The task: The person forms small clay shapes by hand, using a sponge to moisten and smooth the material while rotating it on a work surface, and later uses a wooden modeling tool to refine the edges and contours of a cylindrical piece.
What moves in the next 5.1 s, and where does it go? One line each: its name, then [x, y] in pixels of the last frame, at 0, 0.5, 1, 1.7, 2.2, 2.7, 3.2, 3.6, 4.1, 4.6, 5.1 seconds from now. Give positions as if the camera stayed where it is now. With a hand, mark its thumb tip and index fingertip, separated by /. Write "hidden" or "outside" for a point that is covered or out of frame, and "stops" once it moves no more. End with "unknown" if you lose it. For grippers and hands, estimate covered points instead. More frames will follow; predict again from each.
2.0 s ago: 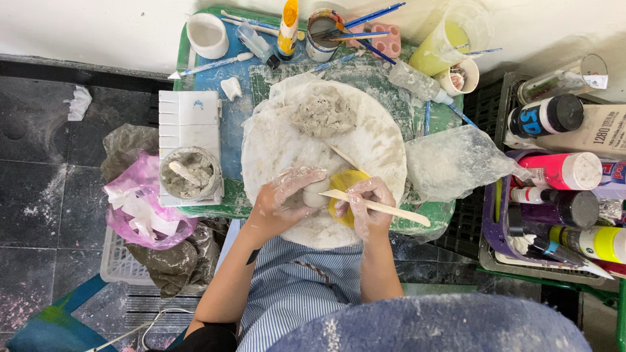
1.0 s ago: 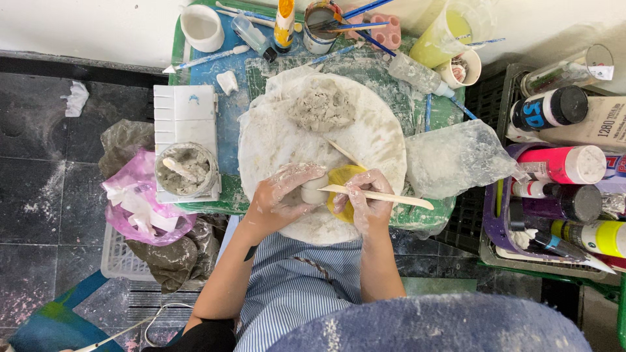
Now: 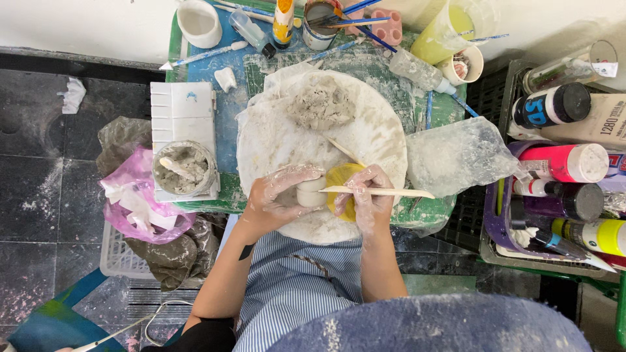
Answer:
flat wooden modeling tool: [377, 192] [376, 192] [375, 198] [373, 208] [381, 201] [383, 193] [384, 202] [356, 207] [376, 207] [370, 214] [375, 209]
right hand: [358, 183]/[357, 183] [357, 183]/[356, 184] [356, 189]/[355, 187] [344, 194]/[349, 194] [354, 189]/[358, 186] [360, 183]/[362, 184] [365, 183]/[354, 177] [334, 194]/[334, 184] [356, 198]/[361, 189] [344, 201]/[351, 197] [352, 197]/[357, 193]

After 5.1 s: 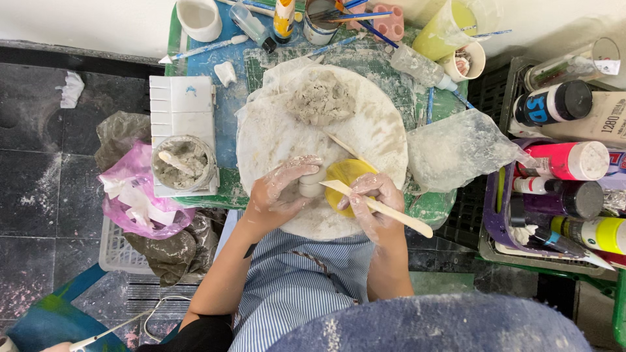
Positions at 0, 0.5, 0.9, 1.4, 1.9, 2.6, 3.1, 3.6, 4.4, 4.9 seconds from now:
flat wooden modeling tool: [377, 206] [383, 199] [382, 197] [356, 202] [382, 210] [382, 199] [389, 192] [351, 200] [376, 209] [390, 194]
left hand: [309, 198]/[313, 167] [316, 202]/[309, 174] [312, 208]/[302, 177] [313, 201]/[313, 164] [310, 199]/[313, 166] [314, 200]/[316, 169] [315, 208]/[307, 177] [314, 200]/[308, 160] [310, 200]/[310, 167] [312, 200]/[310, 168]
right hand: [353, 194]/[358, 191] [361, 191]/[365, 188] [362, 183]/[355, 177] [329, 193]/[341, 177] [360, 200]/[367, 195] [363, 188]/[365, 187] [368, 175]/[362, 174] [317, 196]/[336, 181] [348, 197]/[337, 192] [364, 187]/[353, 182]

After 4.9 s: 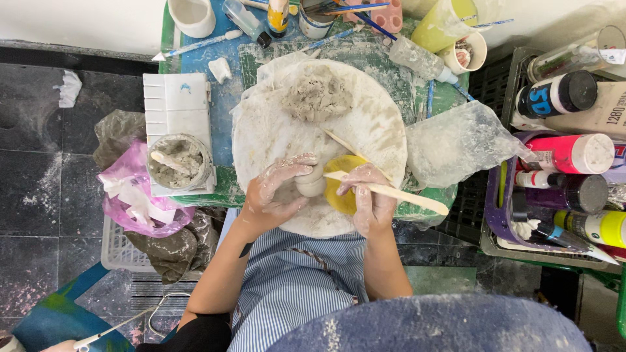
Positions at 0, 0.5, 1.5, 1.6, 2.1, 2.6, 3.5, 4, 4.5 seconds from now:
small gray clay piece: [309, 180] [294, 183] hidden hidden [303, 164] [303, 165] [350, 197] [347, 196] [347, 201]
flat wooden modeling tool: [387, 191] [377, 191] [372, 186] [395, 180] [382, 141] [378, 135] stops
left hand: [308, 198]/[305, 167] [302, 178]/[305, 155] [348, 131]/[341, 78] [344, 132]/[340, 78] [287, 137]/[291, 83] [252, 191]/[249, 154] [341, 213]/[344, 176] [342, 210]/[342, 175] [343, 220]/[344, 184]
right hand: [361, 185]/[350, 179] [362, 171]/[362, 160] [390, 177]/[379, 170] [410, 168]/[404, 162] [388, 137]/[386, 122] [292, 182]/[304, 134] [343, 217]/[347, 181] [339, 225]/[349, 180] [335, 223]/[341, 185]

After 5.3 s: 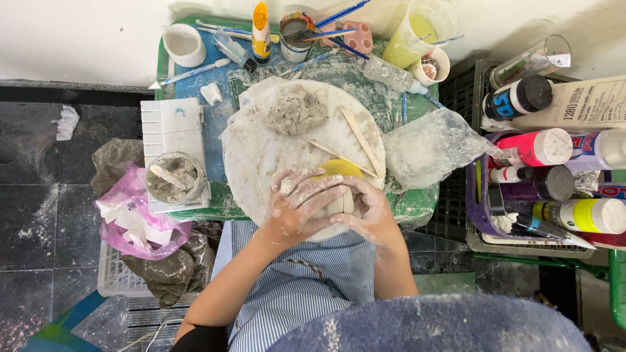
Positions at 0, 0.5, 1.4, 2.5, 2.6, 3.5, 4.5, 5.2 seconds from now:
small gray clay piece: [337, 201] [337, 209] [332, 208] [314, 207] [313, 207] [315, 199] [319, 213] [307, 211]
left hand: [340, 217]/[339, 190] [336, 217]/[340, 205] [271, 172]/[322, 148] [295, 176]/[326, 151] [297, 172]/[323, 150] [288, 157]/[336, 152] [269, 176]/[314, 141] [278, 165]/[336, 144]
right hand: [332, 219]/[336, 180] [335, 240]/[329, 190] [306, 222]/[324, 186] [312, 218]/[289, 179] [308, 223]/[292, 174] [299, 220]/[310, 174] [324, 175]/[316, 137] [283, 222]/[296, 166]

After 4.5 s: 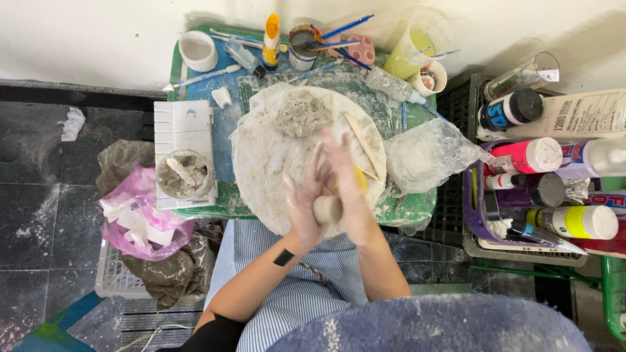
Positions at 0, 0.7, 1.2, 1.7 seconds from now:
small gray clay piece: [327, 209] [315, 209] [316, 199] [245, 222]
left hand: [280, 174]/[321, 143] [287, 164]/[342, 147] [280, 156]/[333, 145] [216, 184]/[266, 168]
right hand: [333, 173]/[325, 138] [290, 219]/[305, 165] [302, 221]/[312, 182] [278, 208]/[269, 165]

